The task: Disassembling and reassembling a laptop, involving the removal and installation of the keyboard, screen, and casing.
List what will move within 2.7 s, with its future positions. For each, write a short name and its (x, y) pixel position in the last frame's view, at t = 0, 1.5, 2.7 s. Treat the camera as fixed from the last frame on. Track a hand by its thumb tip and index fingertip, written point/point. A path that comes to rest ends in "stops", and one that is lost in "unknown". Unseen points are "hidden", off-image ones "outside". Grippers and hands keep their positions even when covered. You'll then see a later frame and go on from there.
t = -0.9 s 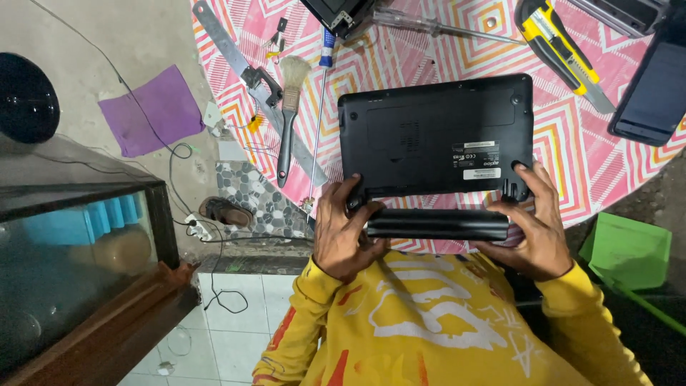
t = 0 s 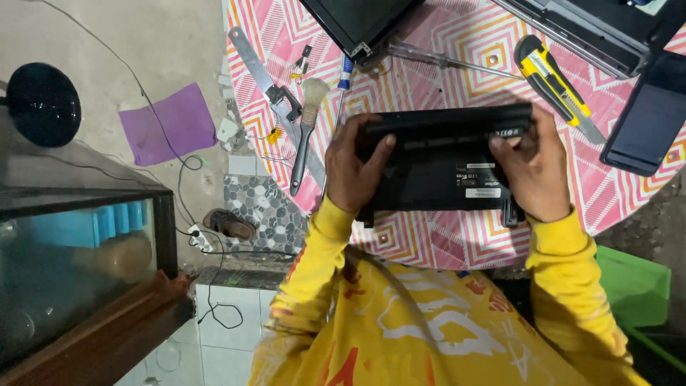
long black laptop battery: (445, 125) (447, 94) (447, 94)
long screwdriver with blue and gray handle: (340, 109) (340, 109) (334, 133)
left hand: (391, 137)/(378, 120) (366, 190)/(352, 168) (332, 172)/(329, 183)
right hand: (496, 139)/(514, 104) (513, 176)/(520, 175) (512, 174)/(517, 177)

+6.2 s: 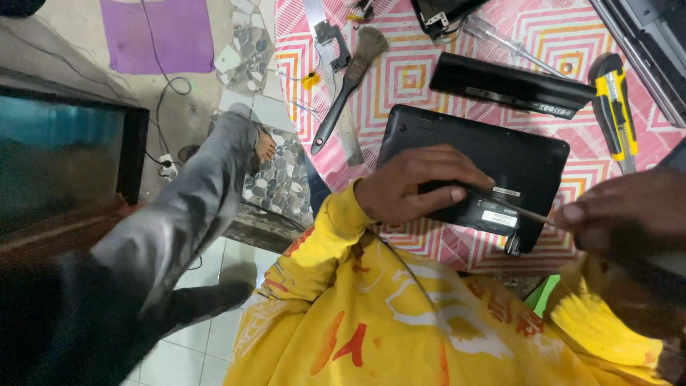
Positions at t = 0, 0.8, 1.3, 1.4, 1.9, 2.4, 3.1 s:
long screwdriver with blue and gray handle: (557, 223) (559, 211) (537, 247) (558, 232) (500, 220) (494, 209) (505, 212)
left hand: (461, 193)/(490, 186) (489, 202)/(473, 188) (491, 212)/(482, 192) (486, 208)/(485, 195) (487, 196)/(466, 190) (484, 195)/(464, 189) (489, 193)/(482, 181)
right hand: (608, 271)/(557, 216) (495, 198)/(508, 189) (486, 214)/(482, 199) (504, 213)/(482, 194) outside outside outside

